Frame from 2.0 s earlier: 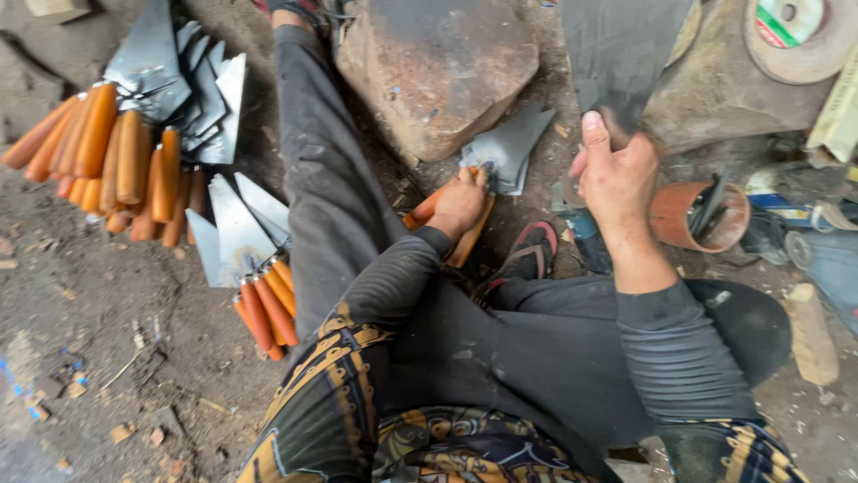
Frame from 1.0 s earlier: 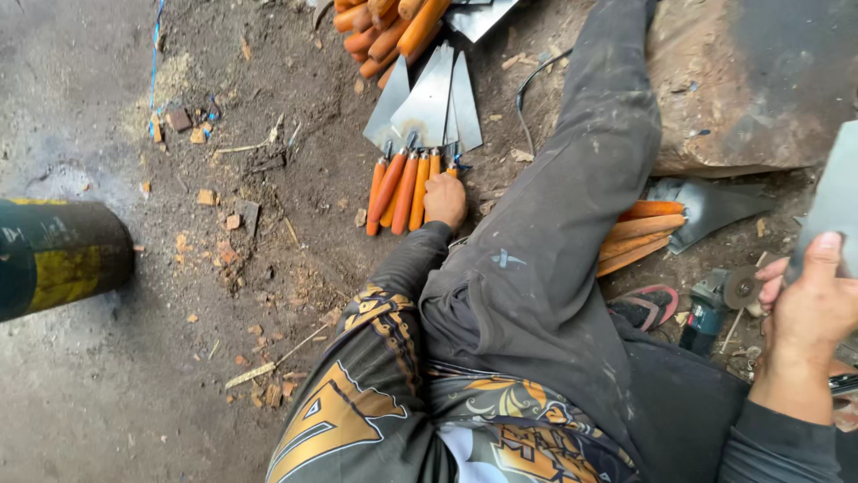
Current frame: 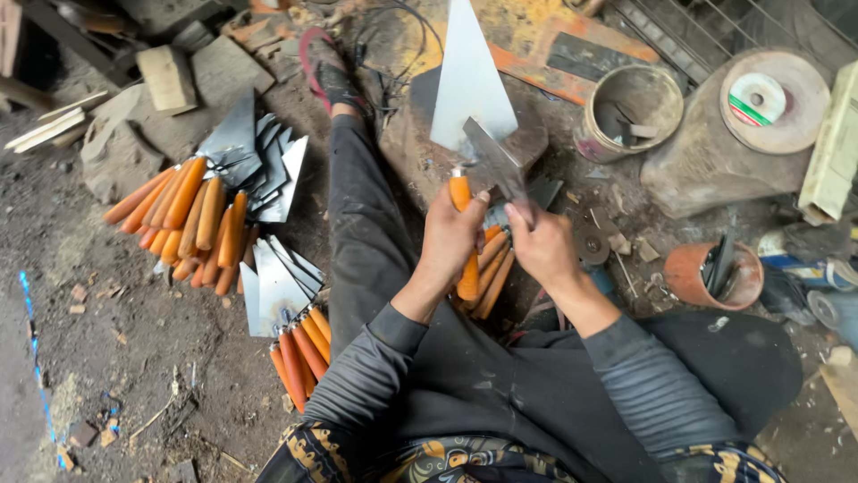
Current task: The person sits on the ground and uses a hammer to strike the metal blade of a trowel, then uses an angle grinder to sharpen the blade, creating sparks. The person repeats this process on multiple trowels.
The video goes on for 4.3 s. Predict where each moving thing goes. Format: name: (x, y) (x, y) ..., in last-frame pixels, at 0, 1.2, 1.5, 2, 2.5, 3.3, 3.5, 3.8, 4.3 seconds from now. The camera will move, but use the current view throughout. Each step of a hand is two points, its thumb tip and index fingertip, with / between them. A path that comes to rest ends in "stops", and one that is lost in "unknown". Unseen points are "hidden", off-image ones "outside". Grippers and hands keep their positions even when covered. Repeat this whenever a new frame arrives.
large dark steel trowel with brown handle: (500, 168) (495, 175) (498, 175) (534, 154) (511, 155) (502, 178) (538, 152) (536, 149) (507, 165)
pointed trowel with yellow-orange handle: (465, 148) (464, 157) (462, 157) (461, 152) (463, 157) (464, 160) (465, 157) (463, 157) (463, 165)
right hand: (518, 216)/(516, 208) (505, 206)/(511, 208) (507, 209)/(512, 215) (512, 202)/(513, 206) (509, 200)/(512, 220) (511, 207)/(513, 221) (510, 196)/(512, 212) (508, 193)/(510, 212) (508, 204)/(509, 223)

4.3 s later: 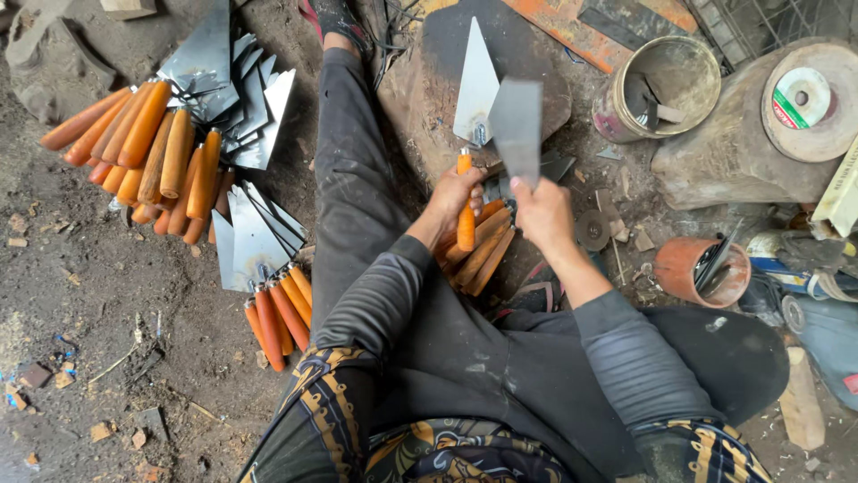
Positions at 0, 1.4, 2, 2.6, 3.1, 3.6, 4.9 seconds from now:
large dark steel trowel with brown handle: (517, 134) (551, 121) (645, 115) (621, 153) (603, 180) (524, 172) (507, 158)
pointed trowel with yellow-orange handle: (471, 134) (514, 131) (523, 186) (505, 201) stops
pointed trowel with red-orange handle: (260, 276) (260, 276) (260, 276) (259, 289) (259, 273) (488, 148) (464, 133)
left hand: (478, 170)/(473, 172) (475, 131)/(478, 124) (509, 204)/(500, 199) (299, 300)/(287, 308) (295, 276)/(287, 285) (479, 188)/(469, 191) (438, 127)/(432, 129)
right hand: (516, 179)/(515, 199) (555, 162)/(563, 175) (623, 147)/(620, 170) unknown

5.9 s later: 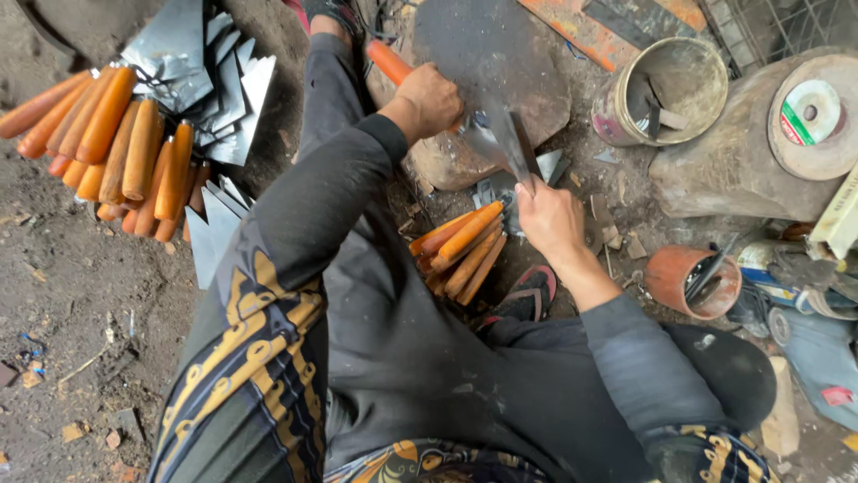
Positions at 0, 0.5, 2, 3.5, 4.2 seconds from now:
large dark steel trowel with brown handle: (516, 150) (540, 120) (515, 122) (743, 143) (667, 129)
pointed trowel with red-orange handle: (466, 127) (468, 122) (465, 134) (506, 188) (489, 183)
left hand: (442, 114)/(434, 112) (442, 113)/(436, 112) (439, 134)/(434, 131) (502, 201)/(506, 189) (412, 184)/(413, 161)
right hand: (520, 184)/(525, 190) (525, 176)/(526, 174) (520, 175)/(522, 192) (682, 175)/(654, 195) (645, 179)/(630, 211)

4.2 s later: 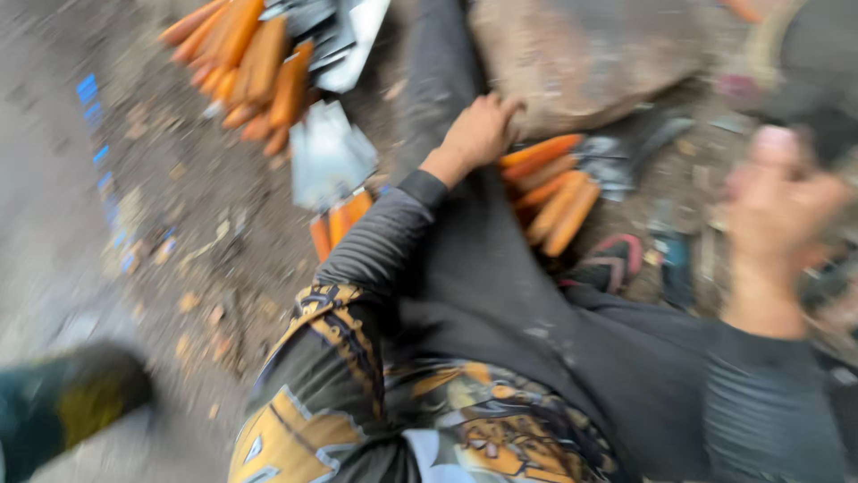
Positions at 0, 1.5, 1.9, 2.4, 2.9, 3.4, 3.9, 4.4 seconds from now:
large dark steel trowel with brown handle: (811, 94) (761, 108) (645, 144) (744, 231) (686, 112) (842, 108) (769, 107) (686, 106)
pointed trowel with deep orange handle: hidden (424, 149) (633, 122) (661, 124) (622, 115) (601, 148) stops
pointed trowel with yellow-orange handle: hidden hidden hidden hidden hidden (388, 184) (349, 204) (325, 217)
left hand: (504, 133)/(510, 110) (434, 189)/(428, 191) (601, 163)/(587, 164) (566, 158)/(576, 134) (556, 130)/(565, 102) (590, 159)/(587, 146) (375, 134)/(364, 130) (364, 226)/(353, 224)
right hand: (769, 149)/(740, 186) (688, 179)/(660, 193) (637, 200)/(632, 198) (692, 223)/(695, 202) (684, 175)/(679, 169) (770, 158)/(741, 180) (762, 160)/(740, 194) (687, 159)/(677, 183)

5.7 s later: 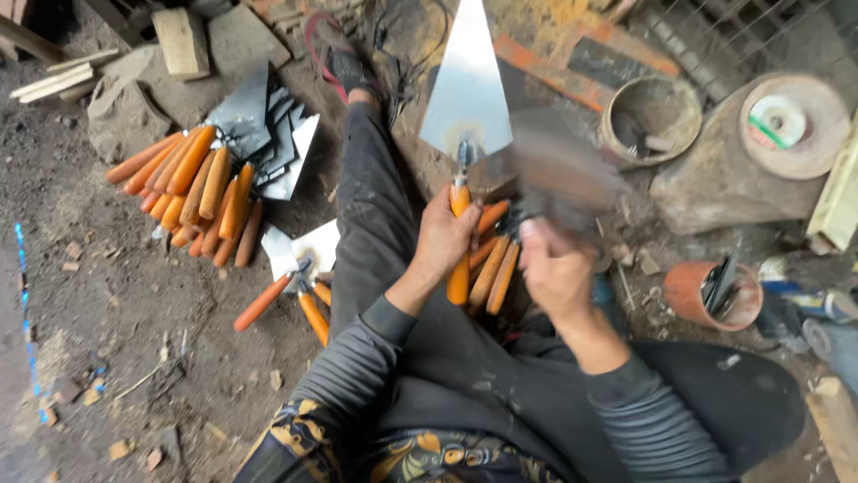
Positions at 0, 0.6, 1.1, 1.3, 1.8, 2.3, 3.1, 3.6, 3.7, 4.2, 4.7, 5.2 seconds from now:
large dark steel trowel with brown handle: (560, 181) (555, 193) (637, 154) (703, 147) (676, 145) (626, 196) (589, 157) (503, 187) (550, 180) (594, 234) (515, 192) (577, 232)
pointed trowel with yellow-orange handle: (463, 154) (458, 178) (478, 179) (531, 204) (528, 200) (505, 209) stops
pointed trowel with reddish handle: (295, 272) (295, 272) (295, 272) (295, 272) (295, 272) (295, 272) (306, 219) (474, 163) (472, 164) (446, 150) (440, 160) (462, 166)
left hand: (482, 198)/(478, 193) (446, 227)/(444, 199) (449, 206)/(452, 183) (509, 224)/(511, 199) (516, 215)/(518, 204) (434, 210)/(432, 202) (324, 255)/(310, 257) (484, 212)/(485, 202) (484, 211)/(484, 202) (467, 200)/(463, 203) (459, 195)/(454, 200) (455, 215)/(449, 201)
right hand: (531, 229)/(527, 230) (534, 234)/(527, 238) (587, 193)/(582, 218) (644, 183)/(625, 197) (624, 181)/(606, 202) (633, 195)/(617, 226) (554, 209)/(547, 226) (520, 225)/(522, 220) (532, 233)/(534, 225) (522, 242)/(518, 239) (507, 243)/(506, 242) (538, 251)/(531, 249)

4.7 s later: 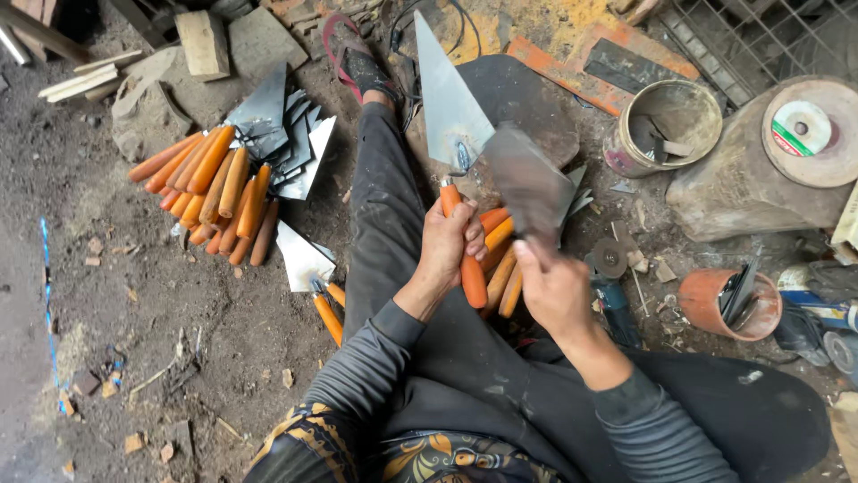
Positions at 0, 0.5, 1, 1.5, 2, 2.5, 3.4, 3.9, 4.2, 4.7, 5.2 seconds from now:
large dark steel trowel with brown handle: (530, 195) (593, 236) (570, 257) (735, 161) (724, 154) (655, 239) (722, 299) (528, 198) (630, 208) (570, 246) (588, 243)
pointed trowel with reddish handle: (454, 161) (477, 168) (473, 182) (547, 199) (536, 195) (536, 195) (536, 195) (536, 195) (536, 195) hidden hidden
pointed trowel with yellow-orange handle: (315, 287) (315, 287) (315, 287) (315, 287) (315, 287) (310, 276) (456, 169) (508, 159) (496, 174) (491, 178) (485, 181)
left hand: (472, 196)/(468, 201) (468, 217)/(463, 202) (438, 188)/(445, 182) (523, 214)/(521, 188) (488, 207)/(478, 183) (350, 288)/(328, 301) (460, 207)/(452, 202) (508, 202)/(503, 194) (461, 204)/(464, 190) (448, 183)/(451, 179) (444, 179)/(449, 176)
right hand: (520, 245)/(518, 244) (552, 254)/(545, 252) (547, 254)/(548, 248) (663, 200)/(640, 221) (670, 197)/(659, 222) (666, 230)/(641, 250) (599, 269)/(583, 250) (544, 237)/(540, 244) (585, 253)/(573, 261) (547, 240)/(552, 239) (549, 247)/(549, 238)

